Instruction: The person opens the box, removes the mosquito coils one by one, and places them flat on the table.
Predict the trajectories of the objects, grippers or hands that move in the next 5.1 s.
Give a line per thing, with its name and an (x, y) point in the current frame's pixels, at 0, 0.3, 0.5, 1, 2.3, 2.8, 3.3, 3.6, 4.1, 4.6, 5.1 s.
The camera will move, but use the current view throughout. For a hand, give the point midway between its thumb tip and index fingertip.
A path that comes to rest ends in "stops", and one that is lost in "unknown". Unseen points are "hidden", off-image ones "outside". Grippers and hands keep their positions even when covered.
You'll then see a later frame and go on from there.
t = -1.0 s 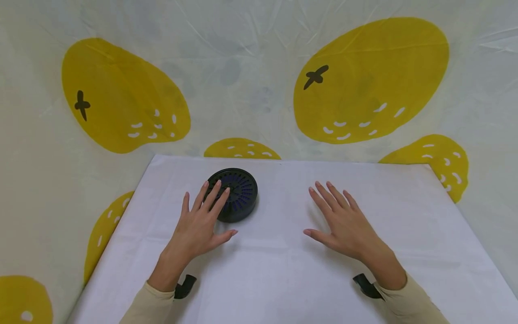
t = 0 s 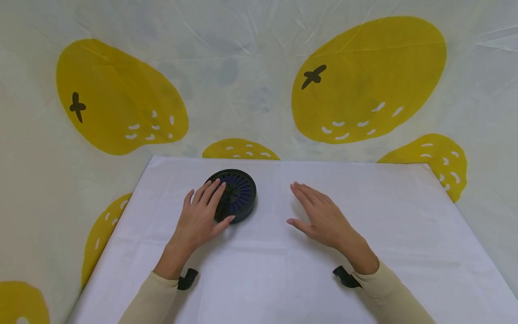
black round slotted lid: (230, 192) (230, 192) (230, 192) (230, 192) (231, 192) (229, 192) (227, 193) (223, 192) (217, 192) (207, 190) (197, 189)
left hand: (232, 203) (229, 200) (228, 198) (230, 195) (230, 189) (228, 188) (224, 189) (219, 188) (214, 187) (204, 185) (193, 184)
right hand: (297, 206) (293, 204) (290, 202) (281, 202) (264, 198) (260, 199) (257, 197) stops

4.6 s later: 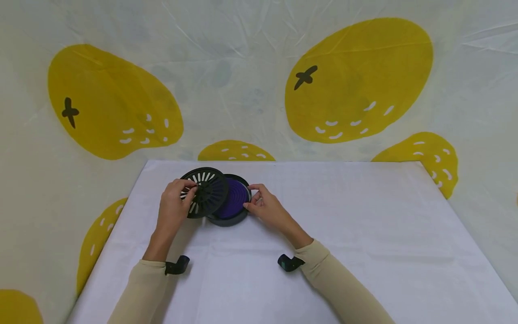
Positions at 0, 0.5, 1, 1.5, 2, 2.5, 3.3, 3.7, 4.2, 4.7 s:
black round slotted lid: (202, 192) (192, 191) (183, 193) (176, 194) (172, 195) (170, 199) (169, 203) stops
left hand: (199, 187) (188, 186) (178, 188) (173, 189) (169, 191) (167, 195) (166, 198) (166, 199) (177, 193) (193, 192)

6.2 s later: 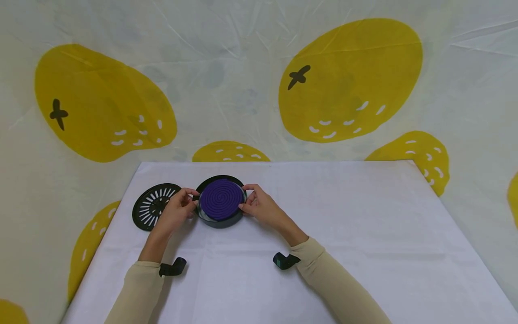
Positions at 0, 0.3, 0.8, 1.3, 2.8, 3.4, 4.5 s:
right hand: (245, 197) (246, 198) (245, 197) (245, 197) (236, 184) stops

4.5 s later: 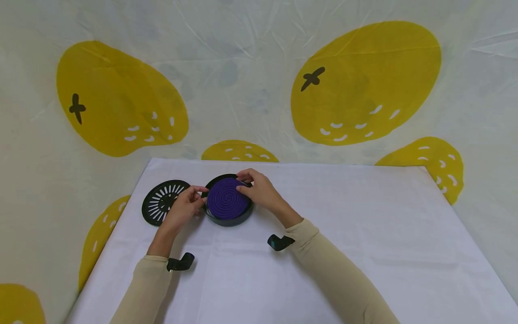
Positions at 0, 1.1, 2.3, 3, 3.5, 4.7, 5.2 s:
purple mosquito coil: (227, 197) (228, 197) (225, 195) (231, 193) (241, 189) (257, 180) (265, 177)
right hand: (242, 182) (243, 194) (241, 193) (249, 192) (259, 186) (276, 176) (283, 172)

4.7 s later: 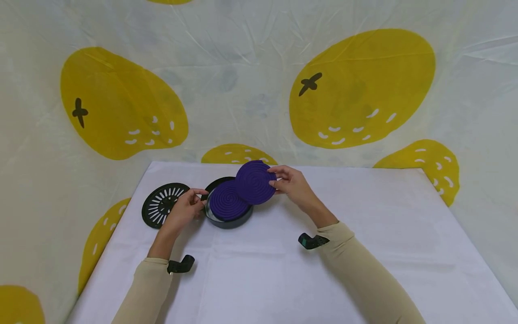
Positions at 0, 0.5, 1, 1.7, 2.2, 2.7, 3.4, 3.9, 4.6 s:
purple mosquito coil: (256, 183) (264, 179) (269, 178) (271, 181) stops
right hand: (274, 178) (282, 175) (287, 173) (287, 175) (287, 177) (290, 178) (292, 178) (285, 179) (263, 184)

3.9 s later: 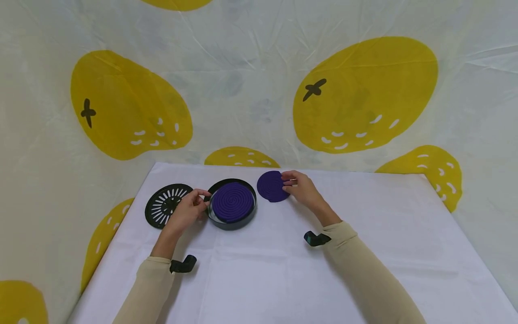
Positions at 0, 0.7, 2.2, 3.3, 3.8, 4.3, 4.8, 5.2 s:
right hand: (288, 182) (266, 186) (246, 191) (245, 188) (245, 197) stops

